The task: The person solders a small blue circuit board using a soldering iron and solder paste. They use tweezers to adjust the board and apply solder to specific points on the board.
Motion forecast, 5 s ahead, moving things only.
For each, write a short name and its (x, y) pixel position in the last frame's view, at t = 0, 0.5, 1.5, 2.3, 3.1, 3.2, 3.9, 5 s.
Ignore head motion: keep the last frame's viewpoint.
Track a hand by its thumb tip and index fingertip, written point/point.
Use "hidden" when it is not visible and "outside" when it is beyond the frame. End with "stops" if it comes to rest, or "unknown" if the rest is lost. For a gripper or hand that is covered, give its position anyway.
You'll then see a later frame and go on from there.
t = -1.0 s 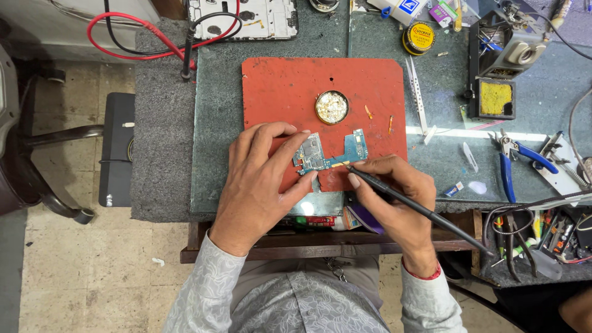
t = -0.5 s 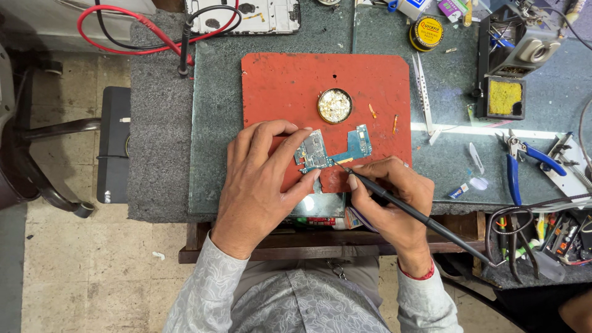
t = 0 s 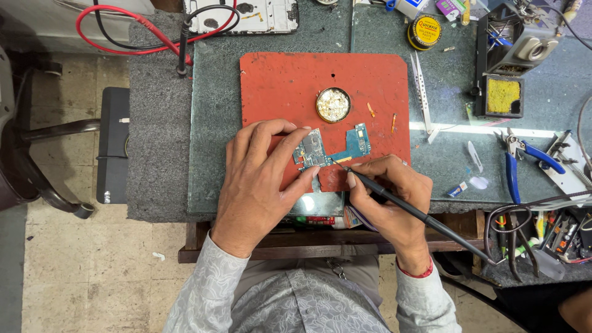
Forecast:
black soldering iron: (410, 209) (408, 209) (401, 156) (399, 157) (406, 218) (404, 218) (397, 217) (397, 217)
right hand: (353, 176)/(359, 171) (352, 175)/(359, 172) (351, 119)/(353, 110) (351, 118)/(354, 114) (363, 182)/(369, 178) (360, 181)/(366, 177) (352, 182)/(359, 177) (350, 182)/(358, 177)

